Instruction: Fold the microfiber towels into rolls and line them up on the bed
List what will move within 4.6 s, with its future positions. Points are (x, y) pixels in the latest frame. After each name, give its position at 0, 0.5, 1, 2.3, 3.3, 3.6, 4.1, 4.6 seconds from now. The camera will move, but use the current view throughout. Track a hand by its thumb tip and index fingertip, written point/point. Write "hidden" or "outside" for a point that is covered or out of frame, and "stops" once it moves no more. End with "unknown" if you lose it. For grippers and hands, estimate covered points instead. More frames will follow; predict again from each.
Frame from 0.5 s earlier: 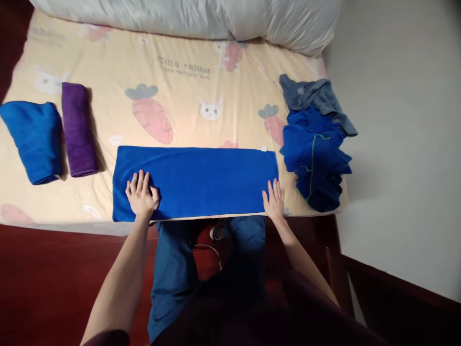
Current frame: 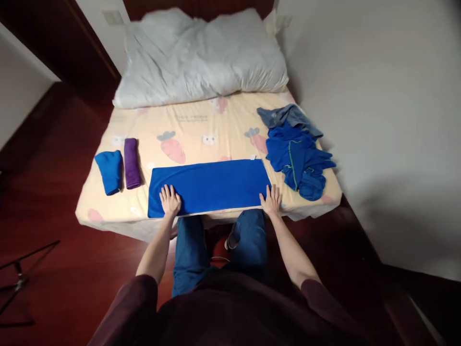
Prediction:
plain blue microfiber towel: (210, 187) (210, 187) (210, 187) (211, 186) (216, 169) (215, 171) (224, 222) (206, 173)
left hand: (179, 195)/(174, 185) (207, 252)/(210, 250) (207, 252)/(209, 249) (210, 160)/(209, 159) (163, 120)/(159, 118) (133, 113)/(131, 109) (144, 206)/(143, 194) (155, 139)/(149, 132)
right hand: (263, 194)/(267, 185) (249, 233)/(244, 230) (212, 212)/(213, 213) (216, 211)/(214, 209) (289, 145)/(294, 138) (301, 123)/(296, 121) (306, 198)/(302, 186) (250, 135)/(256, 134)

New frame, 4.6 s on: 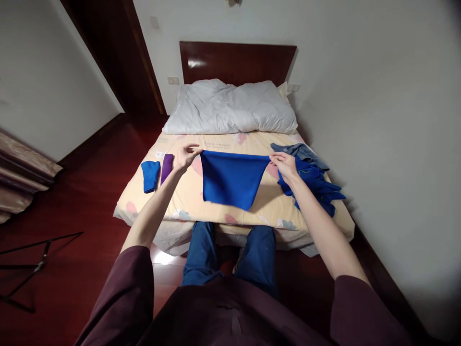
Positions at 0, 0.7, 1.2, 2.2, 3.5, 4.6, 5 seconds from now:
plain blue microfiber towel: (232, 178) (229, 193) (228, 199) (228, 199) (230, 189) (228, 195) (227, 203)
left hand: (204, 150)/(200, 146) (208, 210)/(204, 207) (205, 217)/(201, 214) (211, 173)/(211, 173) (225, 202)/(226, 194) (205, 214)/(211, 210) (201, 221)/(208, 216)
right hand: (267, 155)/(271, 156) (249, 212)/(254, 215) (252, 220)/(258, 220) (247, 178)/(246, 179) (234, 202)/(233, 192) (251, 216)/(244, 210) (251, 227)/(243, 221)

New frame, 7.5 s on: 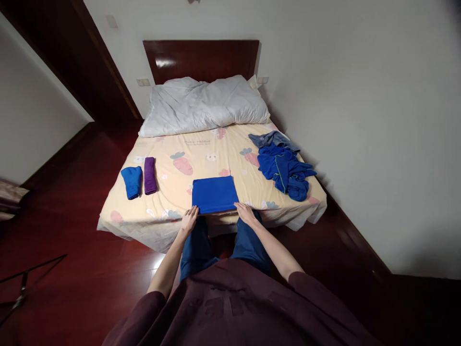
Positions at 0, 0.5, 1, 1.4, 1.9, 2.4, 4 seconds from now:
plain blue microfiber towel: (215, 194) (214, 197) (216, 197) (215, 195) (215, 200) (215, 200) (214, 204)
left hand: (193, 216)/(199, 208) (192, 215)/(197, 209) (193, 208)/(192, 204) (197, 215)/(201, 205) (194, 214)/(198, 208) (192, 206)/(192, 203) (192, 206)/(191, 203)
right hand: (238, 209)/(231, 205) (240, 207)/(236, 205) (239, 201)/(238, 202) (236, 210)/(231, 202) (238, 207)/(235, 203) (234, 197)/(236, 201) (235, 198)/(236, 201)

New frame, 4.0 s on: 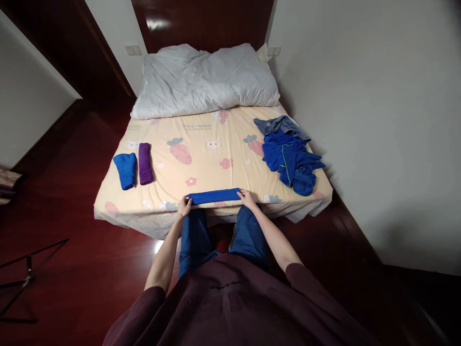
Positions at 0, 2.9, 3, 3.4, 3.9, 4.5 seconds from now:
plain blue microfiber towel: (214, 196) (150, 181) (151, 181) (140, 176) stops
left hand: (191, 198)/(190, 195) (133, 172)/(128, 170) (134, 172)/(130, 170) (120, 175)/(102, 168) (211, 207)/(216, 200) (214, 236)/(221, 236)
right hand: (237, 191)/(237, 194) (134, 191)/(137, 183) (134, 191)/(138, 181) (158, 191)/(171, 173) (246, 199)/(247, 198) (282, 182)/(286, 178)

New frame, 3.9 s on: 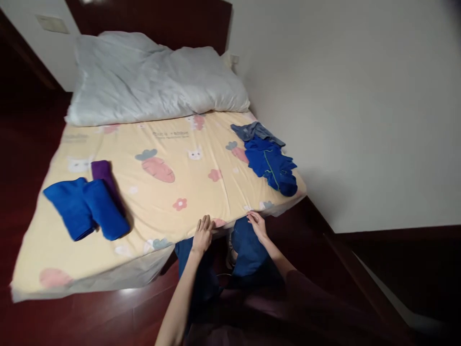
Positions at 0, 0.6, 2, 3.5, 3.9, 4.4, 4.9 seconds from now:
blue towel with green trim: (274, 167) (275, 167) (234, 223) outside outside (217, 270) (222, 219)
left hand: (213, 233)/(217, 223) (225, 268)/(231, 264) (212, 226)/(207, 228) unknown
right hand: (249, 215)/(247, 212) (274, 189)/(275, 184) (258, 236)/(255, 229) (225, 264)/(218, 264) (231, 254)/(225, 254) (278, 201)/(272, 197) (309, 175)/(304, 170)

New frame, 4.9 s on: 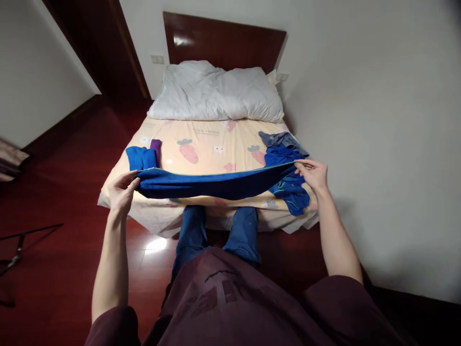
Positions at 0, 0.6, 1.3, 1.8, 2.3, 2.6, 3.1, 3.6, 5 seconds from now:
blue towel with green trim: (216, 185) (218, 195) (221, 202) (218, 201) (222, 140) (215, 143) (211, 172) (211, 178) (211, 182)
left hand: (142, 178)/(136, 171) (149, 180)/(146, 176) (138, 185)/(135, 183) (140, 182)/(138, 182) (150, 110)/(146, 113) (156, 143)/(154, 145) (167, 185)/(165, 184) (170, 197)/(174, 196) (184, 159)/(179, 154)
right hand: (293, 163)/(293, 162) (295, 172)/(296, 171) (307, 185)/(307, 183) (301, 181)/(300, 181) (288, 126)/(289, 125) (272, 152)/(269, 150) (258, 188)/(255, 188) (255, 200)/(250, 194) (243, 162)/(245, 157)

